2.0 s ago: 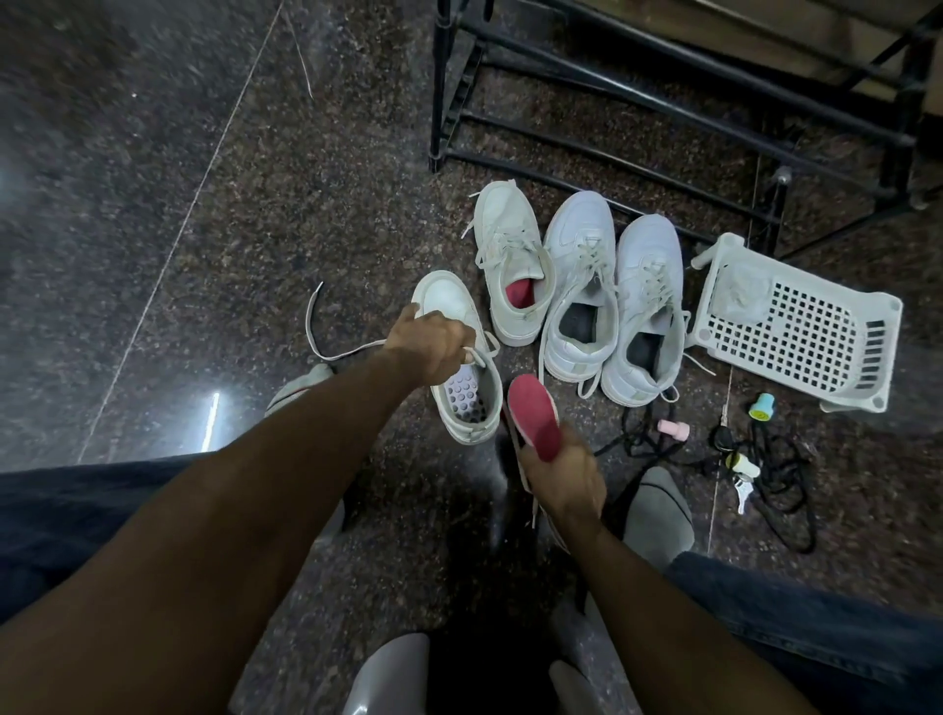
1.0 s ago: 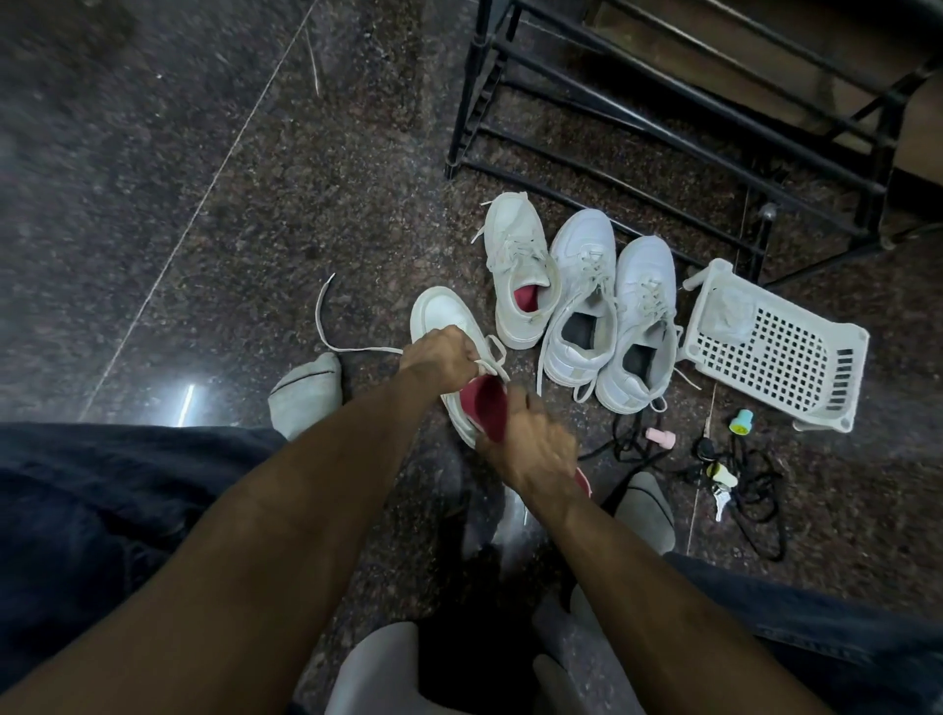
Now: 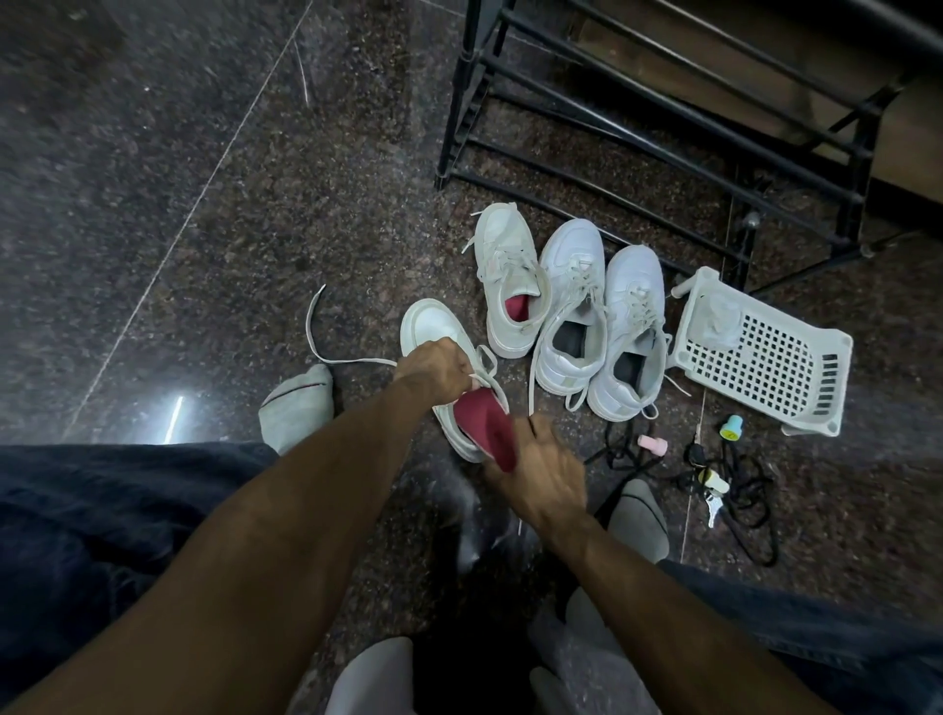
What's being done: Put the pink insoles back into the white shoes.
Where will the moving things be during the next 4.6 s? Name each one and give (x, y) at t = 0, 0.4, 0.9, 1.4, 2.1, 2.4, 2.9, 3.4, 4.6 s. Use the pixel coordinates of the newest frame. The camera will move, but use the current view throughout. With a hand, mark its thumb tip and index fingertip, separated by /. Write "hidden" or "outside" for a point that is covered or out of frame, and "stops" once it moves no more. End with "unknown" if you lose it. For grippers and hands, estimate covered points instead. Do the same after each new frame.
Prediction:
pink insole: (485, 423) (469, 412) (471, 412) (470, 413) (470, 417) (465, 416) (481, 405) (475, 419) (472, 412)
right hand: (486, 455)/(511, 425) (460, 421)/(480, 404) (473, 440)/(467, 436) (496, 459)/(479, 443) (485, 440)/(485, 443) (494, 425)/(481, 416) (526, 412)/(507, 406) (472, 444)/(497, 406) (495, 428)/(504, 409)

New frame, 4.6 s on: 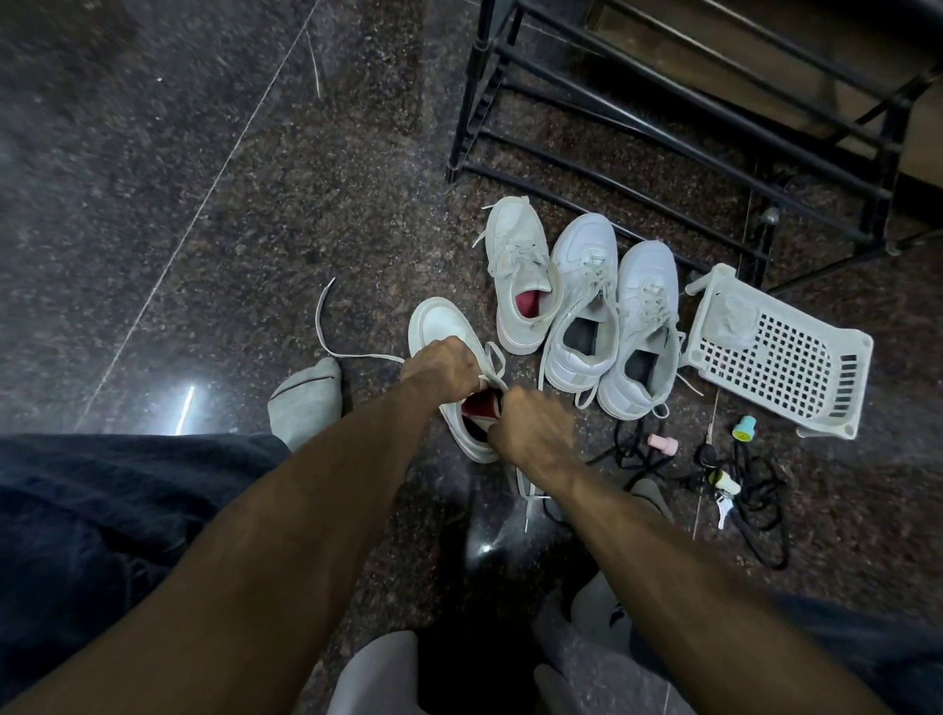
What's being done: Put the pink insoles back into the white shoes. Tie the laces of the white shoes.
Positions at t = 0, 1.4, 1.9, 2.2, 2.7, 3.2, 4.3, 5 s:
white sneaker: (457, 377) (459, 376) (465, 391) (469, 405) (468, 407) (469, 417) (476, 448) (474, 442)
pink insole: (480, 408) (476, 414) (475, 429) (470, 456) stops
left hand: (480, 382)/(469, 374) (478, 380)/(467, 368) (476, 403)/(484, 405) (466, 417)/(451, 407) (424, 414)/(424, 427) (426, 404)/(417, 414) (610, 419)/(570, 438) (482, 215)/(474, 206)
right hand: (503, 425)/(513, 406) (481, 458)/(491, 437) (486, 492)/(477, 466) (505, 440)/(494, 421) (515, 419)/(511, 424) (537, 435)/(534, 443) (554, 369)/(538, 373) (523, 336)/(528, 366)

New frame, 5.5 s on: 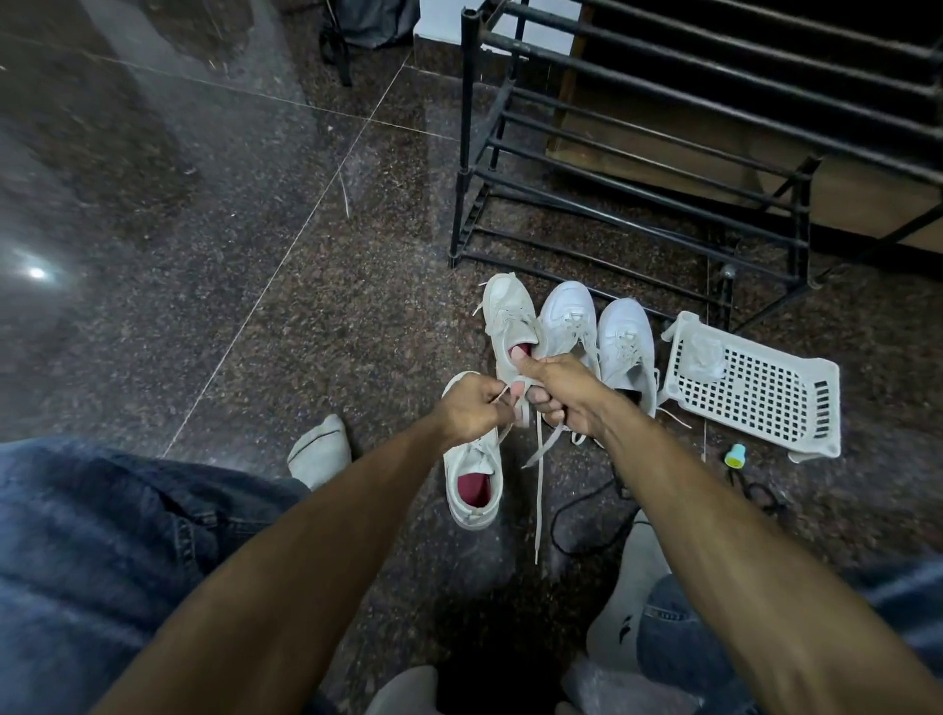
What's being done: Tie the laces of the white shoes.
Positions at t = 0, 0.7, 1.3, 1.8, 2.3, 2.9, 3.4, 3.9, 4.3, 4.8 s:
left hand: (525, 420)/(511, 420) (493, 415)/(490, 423) (429, 445)/(437, 428) (450, 420)/(451, 430) (461, 395)/(465, 389) (515, 438)/(517, 417) (489, 406)/(497, 421) (487, 404)/(498, 411) (487, 403)/(493, 413) (478, 446)/(479, 443)
right hand: (509, 350)/(515, 387) (509, 393)/(502, 413) (545, 453)/(528, 422) (516, 446)/(511, 448) (520, 388)/(520, 400) (543, 382)/(539, 389) (502, 429)/(490, 415) (519, 467)/(487, 440) (484, 439)/(490, 446) (486, 435)/(488, 437)

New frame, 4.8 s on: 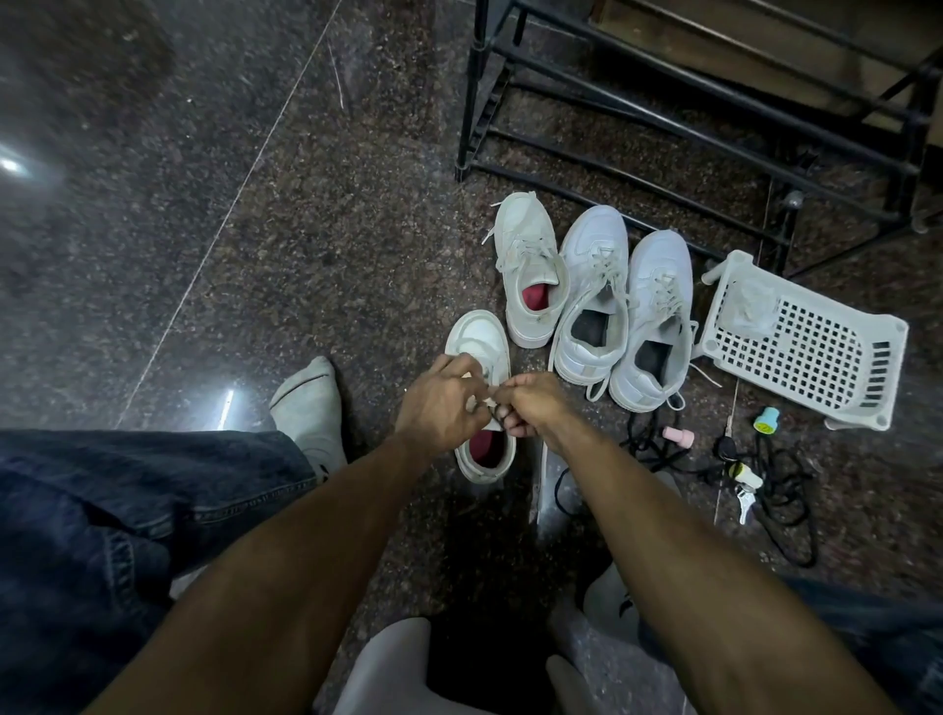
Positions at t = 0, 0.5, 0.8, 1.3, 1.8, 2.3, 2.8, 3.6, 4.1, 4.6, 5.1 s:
white sneaker: (480, 395) (480, 396) (480, 397) (480, 398) (479, 399) (478, 398) (465, 339) (448, 259) stops
white sneaker: (529, 270) (529, 270) (529, 270) (529, 270) (529, 270) (529, 270) (529, 270) (518, 333) (503, 444) (502, 448) (493, 447)
pink insole: (485, 447) (485, 447) (485, 447) (485, 447) (485, 447) (485, 447) (463, 381) (443, 291) stops
left hand: (482, 407)/(482, 402) (484, 391)/(487, 395) (484, 394)/(480, 392) (483, 406)/(481, 403) (462, 397)/(450, 413) (480, 433)/(461, 402) (452, 361)/(449, 350) (441, 323)/(427, 319) (477, 451)/(487, 452) (450, 409)/(470, 406) (436, 417)/(437, 418)
right hand: (491, 393)/(494, 396) (488, 401)/(478, 398) (494, 403)/(486, 405) (498, 412)/(491, 406) (532, 404)/(517, 403) (507, 447)/(509, 427) (485, 373)/(480, 364) (507, 397)/(498, 387) (484, 518)/(474, 508) (521, 469)/(520, 447) (543, 468)/(540, 450)

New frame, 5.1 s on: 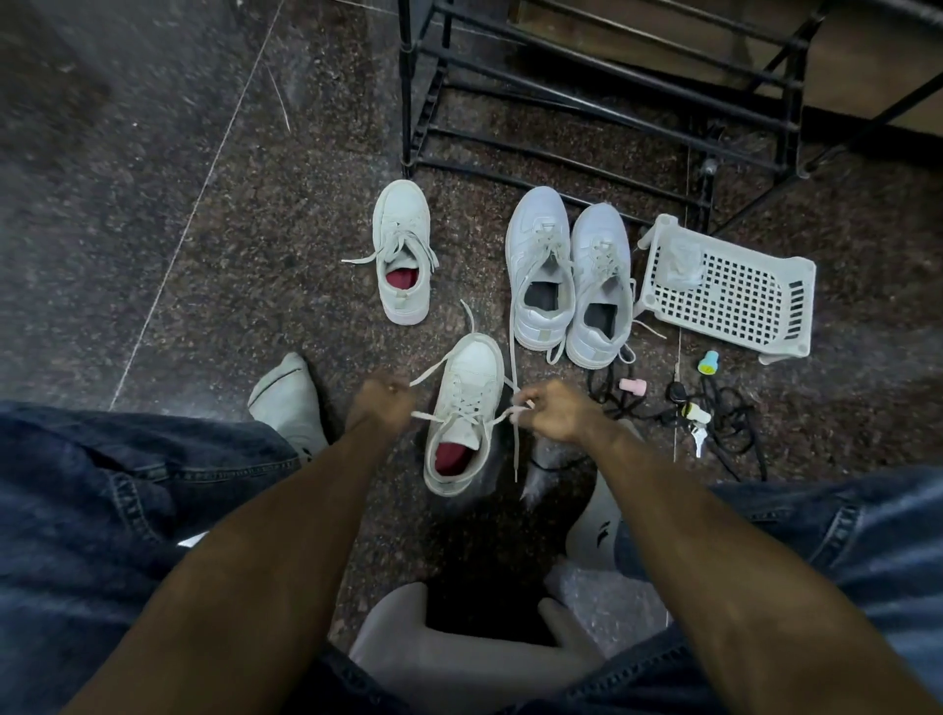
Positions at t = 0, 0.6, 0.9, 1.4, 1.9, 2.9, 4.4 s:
left hand: (410, 392)/(411, 394) (446, 438)/(432, 411) (459, 447)/(425, 432) (445, 411)/(450, 416) (458, 409)/(452, 419) (456, 419)/(455, 423) (425, 429)/(423, 427)
right hand: (511, 423)/(508, 409) (475, 430)/(465, 430) (473, 432)/(469, 433) (487, 409)/(487, 422) (477, 419)/(477, 421) (482, 421)/(472, 419) (516, 426)/(521, 438)

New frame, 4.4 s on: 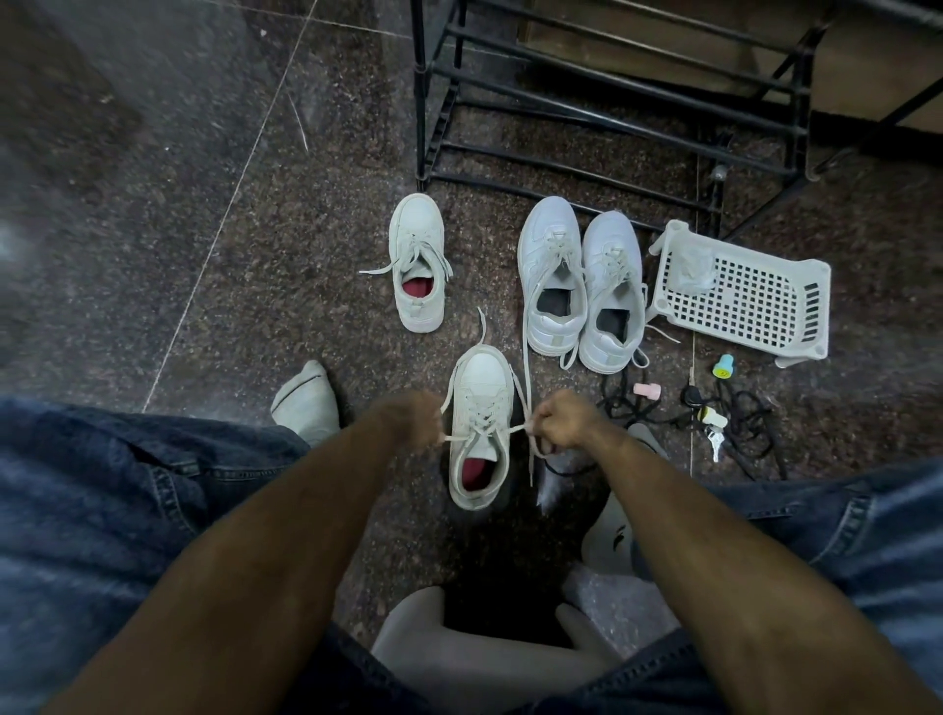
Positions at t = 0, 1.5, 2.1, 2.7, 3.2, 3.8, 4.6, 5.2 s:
left hand: (440, 432)/(438, 431) (591, 293)/(574, 327) (516, 381)/(523, 374) (401, 357)/(394, 357) (456, 428)/(458, 414) (432, 433)/(429, 440) (482, 405)/(491, 381) (496, 393)/(503, 405)
right hand: (530, 430)/(535, 442) (553, 333)/(544, 337) (527, 301)/(527, 326) (599, 354)/(598, 360) (539, 427)/(526, 413) (552, 429)/(554, 438) (544, 374)/(544, 379) (514, 414)/(507, 404)

